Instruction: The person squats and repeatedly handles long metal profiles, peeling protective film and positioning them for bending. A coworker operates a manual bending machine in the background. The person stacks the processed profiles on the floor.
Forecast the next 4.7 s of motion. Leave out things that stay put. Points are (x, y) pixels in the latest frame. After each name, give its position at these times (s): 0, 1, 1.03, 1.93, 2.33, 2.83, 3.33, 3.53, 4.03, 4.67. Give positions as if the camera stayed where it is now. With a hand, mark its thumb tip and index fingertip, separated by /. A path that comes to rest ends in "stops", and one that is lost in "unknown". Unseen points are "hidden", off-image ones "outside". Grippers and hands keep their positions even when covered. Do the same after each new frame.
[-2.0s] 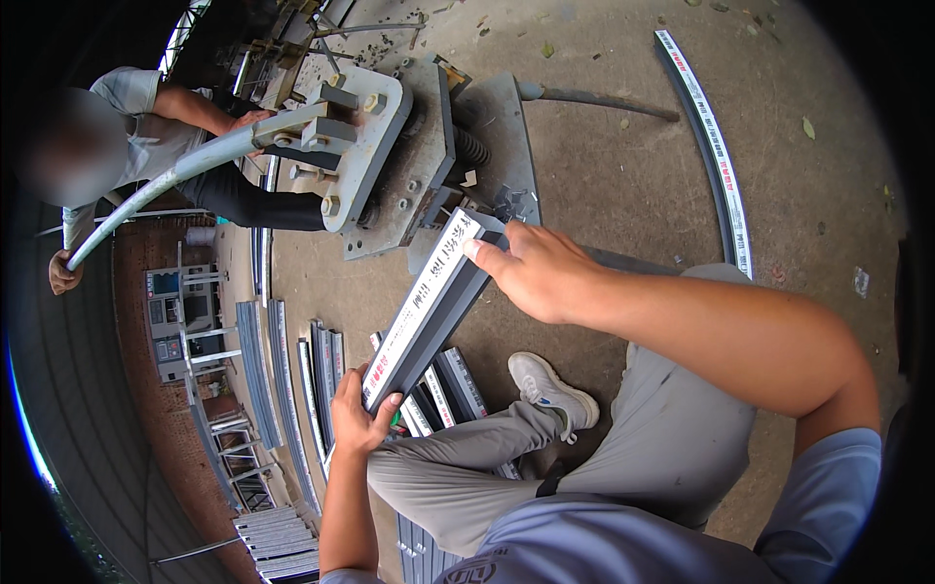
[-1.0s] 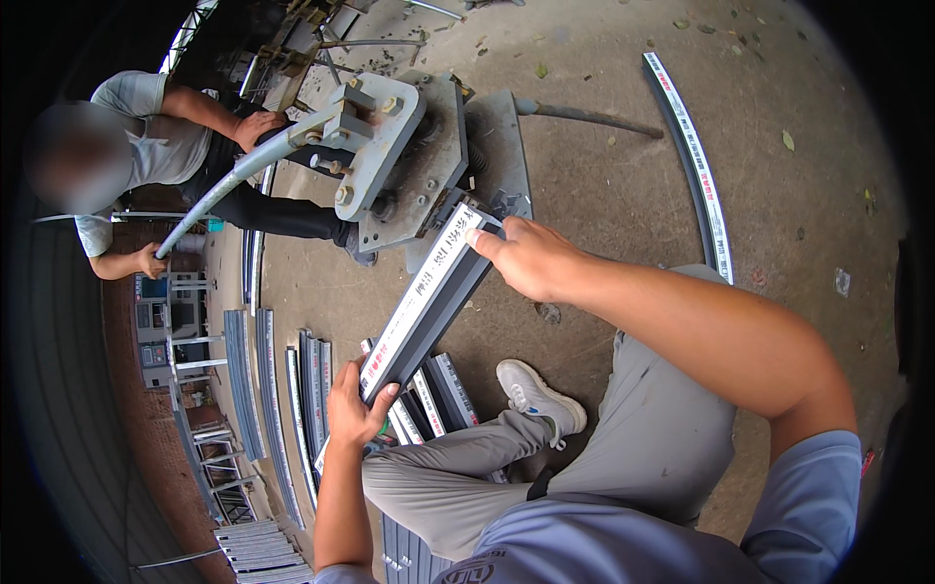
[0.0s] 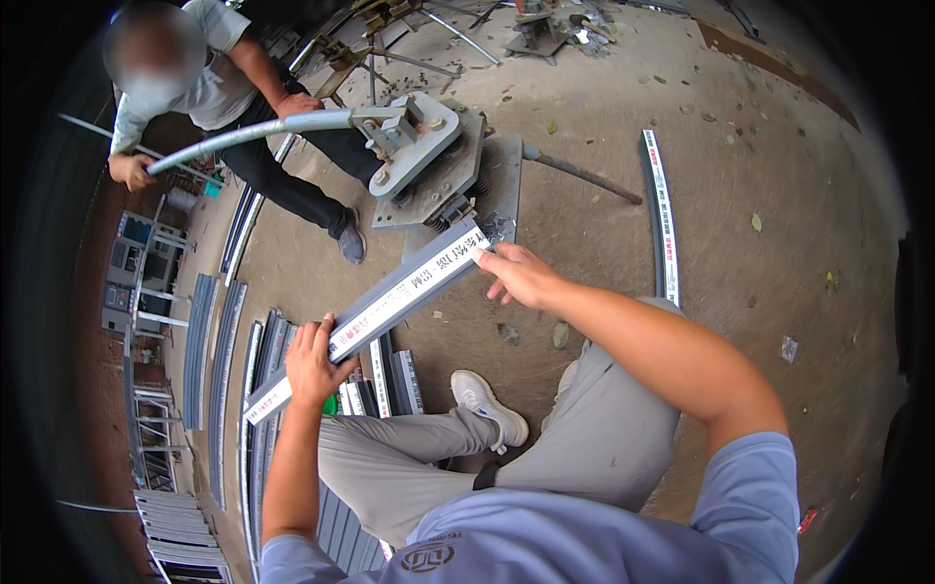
gray metal profile with white printed film: (380, 311) (396, 341) (397, 340) (396, 336) (409, 304) (404, 301) (408, 293) stops
left hand: (353, 359)/(330, 317) (348, 394)/(362, 365) (349, 393)/(363, 366) (377, 401)/(341, 334) (369, 380)/(345, 337) (364, 374)/(345, 338) (366, 369)/(347, 334) stops
right hand: (474, 250)/(485, 270) (481, 288)/(475, 244) (482, 288)/(477, 250) (484, 254)/(490, 277) (458, 246)/(479, 284) (453, 245)/(476, 280) (455, 238)/(480, 273) (456, 237)/(478, 277) (456, 237)/(483, 275) (458, 234)/(484, 282)

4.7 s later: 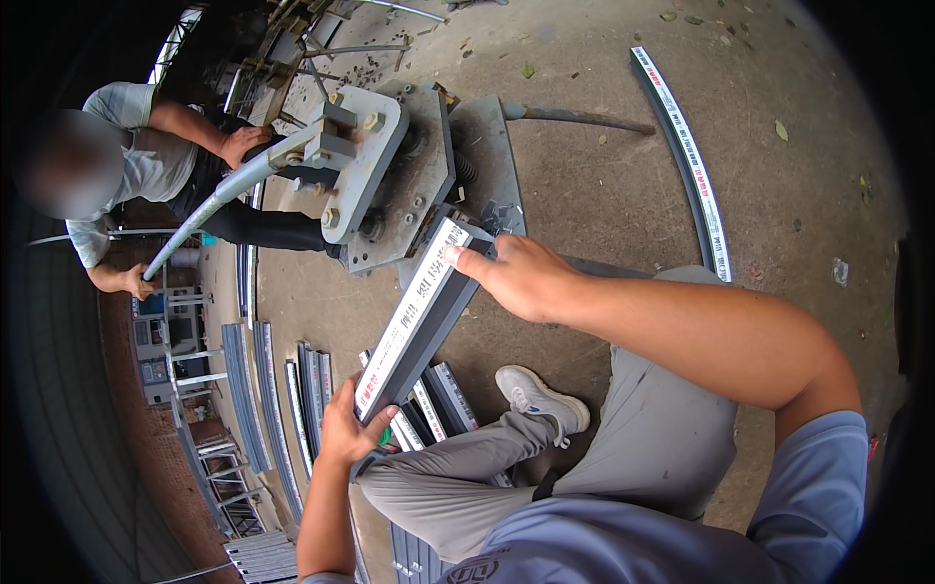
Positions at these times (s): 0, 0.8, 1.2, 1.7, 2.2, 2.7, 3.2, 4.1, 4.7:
gray metal profile with white printed film: (416, 323) (414, 326) (399, 353) (416, 390) hidden hidden (669, 358) (641, 337) (662, 335)
left hand: (396, 413)/(367, 376) (395, 411)/(365, 379) (389, 404)/(356, 367) (413, 410)/(358, 359) outside unknown
right hand: (450, 252)/(500, 294) (449, 253)/(499, 275) (475, 278)/(492, 280) (526, 464)/(481, 269) unknown

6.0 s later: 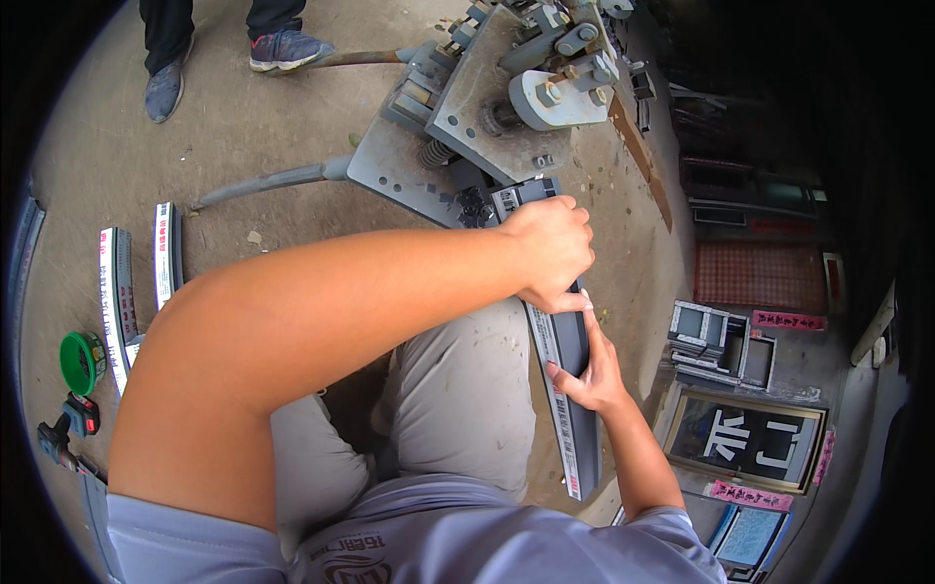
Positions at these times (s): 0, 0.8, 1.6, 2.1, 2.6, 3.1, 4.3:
gray metal profile with white printed film: (561, 336) (579, 352) (685, 333) (614, 362) (588, 347) (541, 351) (562, 344)
left hand: (578, 304)/(556, 259) (570, 347)/(588, 288) (621, 332)/(704, 285) (575, 352)/(661, 312) (568, 352)/(599, 301) (546, 344)/(556, 292) (567, 333)/(558, 269)
right hand: (552, 370)/(583, 298) (562, 354)/(590, 277) (690, 365)/(681, 275) (644, 389)/(588, 367) (601, 358)/(582, 336) (567, 342)/(545, 352) (589, 317)/(554, 331)

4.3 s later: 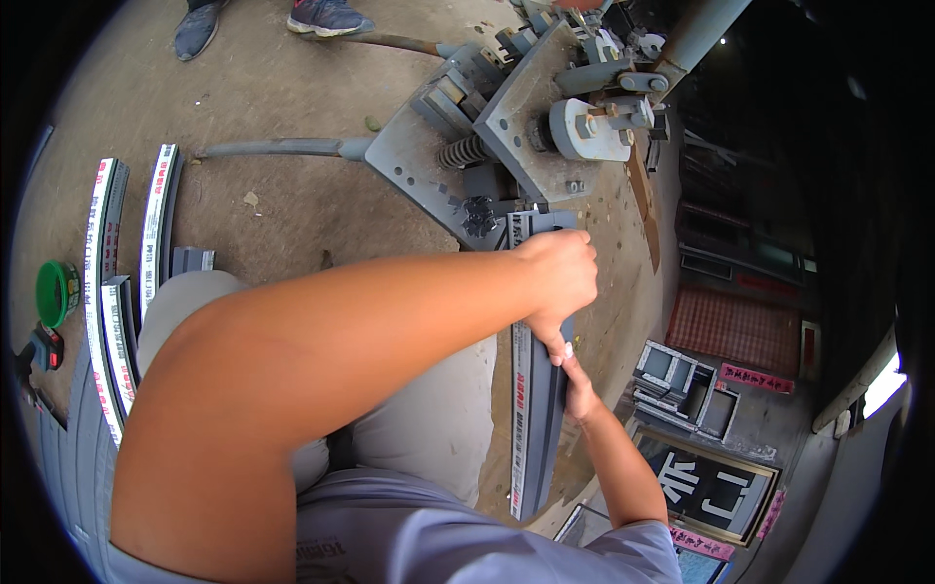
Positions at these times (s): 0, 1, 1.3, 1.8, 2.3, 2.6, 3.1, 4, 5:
gray metal profile with white printed film: (538, 365) (544, 371) (543, 369) (552, 373) (549, 371) (552, 369) (551, 367) (544, 363) (600, 369)
left hand: (546, 355)/(549, 292) (557, 362)/(552, 304) (559, 363)/(556, 303) (561, 358)/(554, 306) (558, 356)/(560, 304) (559, 356)/(562, 305) (565, 355)/(559, 300) (556, 338)/(557, 273) (550, 359)/(627, 334)
right hand: (569, 343)/(530, 350) (573, 360)/(543, 358) (578, 361)/(548, 365) (580, 364)/(550, 360) (580, 361)/(547, 355) (579, 362)/(548, 356) (582, 355)/(545, 354) (572, 321)/(530, 330) (618, 316)/(580, 334)

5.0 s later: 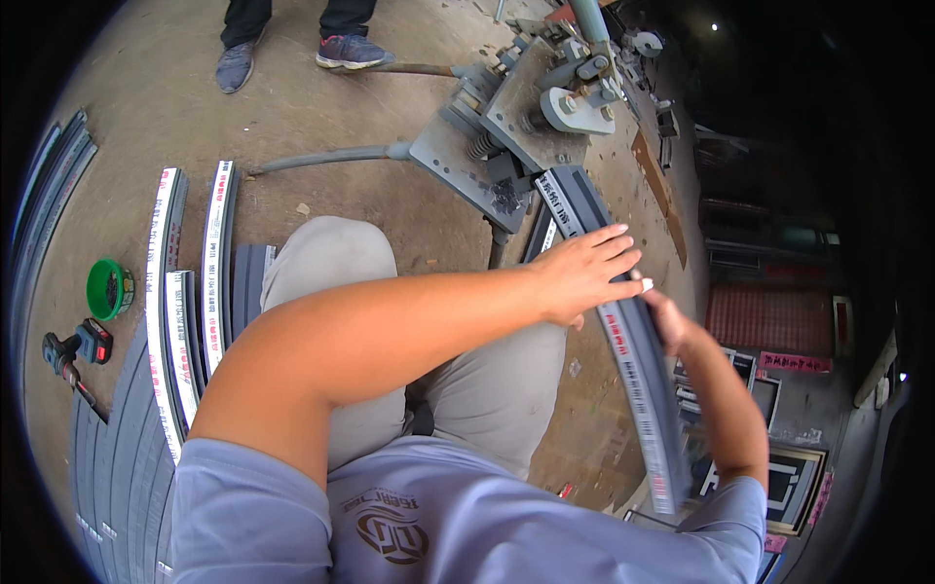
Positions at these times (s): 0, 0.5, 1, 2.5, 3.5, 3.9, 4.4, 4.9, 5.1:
gray metal profile with white printed film: (628, 324) (657, 353) (620, 365) (585, 353) (712, 393) (688, 356) (533, 334) (528, 325) (529, 324)
left hand: (581, 317)/(644, 281) (640, 328)/(683, 313) (607, 395)/(608, 335) (584, 331)/(522, 285) (669, 398)/(688, 337) (607, 388)/(658, 378) (574, 325)/(584, 280) (563, 317)/(557, 271) (568, 316)/(562, 270)
right hand: (637, 275)/(607, 301) (684, 318)/(627, 332) (604, 375)/(574, 401) (548, 463)/(509, 499) (746, 485)/(765, 411) (705, 375)/(689, 342) (528, 357)/(534, 337) (516, 353)/(523, 337) (519, 351)/(526, 333)

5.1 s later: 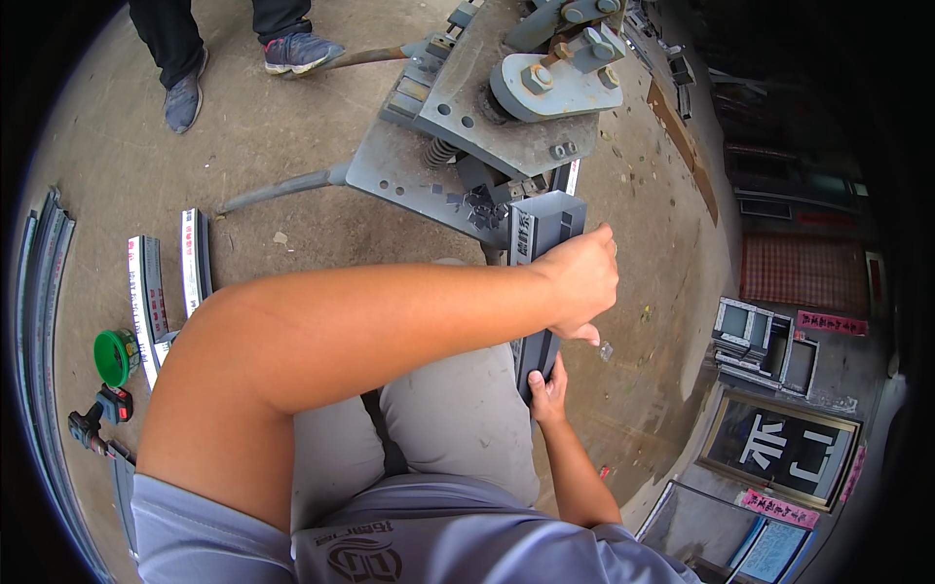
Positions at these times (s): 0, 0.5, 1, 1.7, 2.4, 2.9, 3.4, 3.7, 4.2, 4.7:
gray metal profile with white printed film: (538, 342) (538, 342) (582, 354) (601, 357) (602, 352) (595, 344) (587, 344) (612, 350) (709, 377) (649, 413)
left hand: (581, 336)/(572, 280) (618, 345)/(639, 279) (618, 343)/(593, 284) (631, 340)/(605, 290) (631, 335)/(599, 288) (624, 331)/(583, 286) (618, 319)/(582, 271) (597, 351)/(627, 289) (639, 386)/(724, 361) (610, 430)/(687, 397)
right hand: (529, 371)/(539, 342) (531, 369)/(539, 341) (589, 380)/(591, 354) (614, 380)/(612, 353) (612, 377)/(612, 349) (604, 368)/(602, 345) (599, 355)/(596, 338) (617, 353)/(612, 337) (719, 367)/(703, 371) (662, 436)/(602, 465)

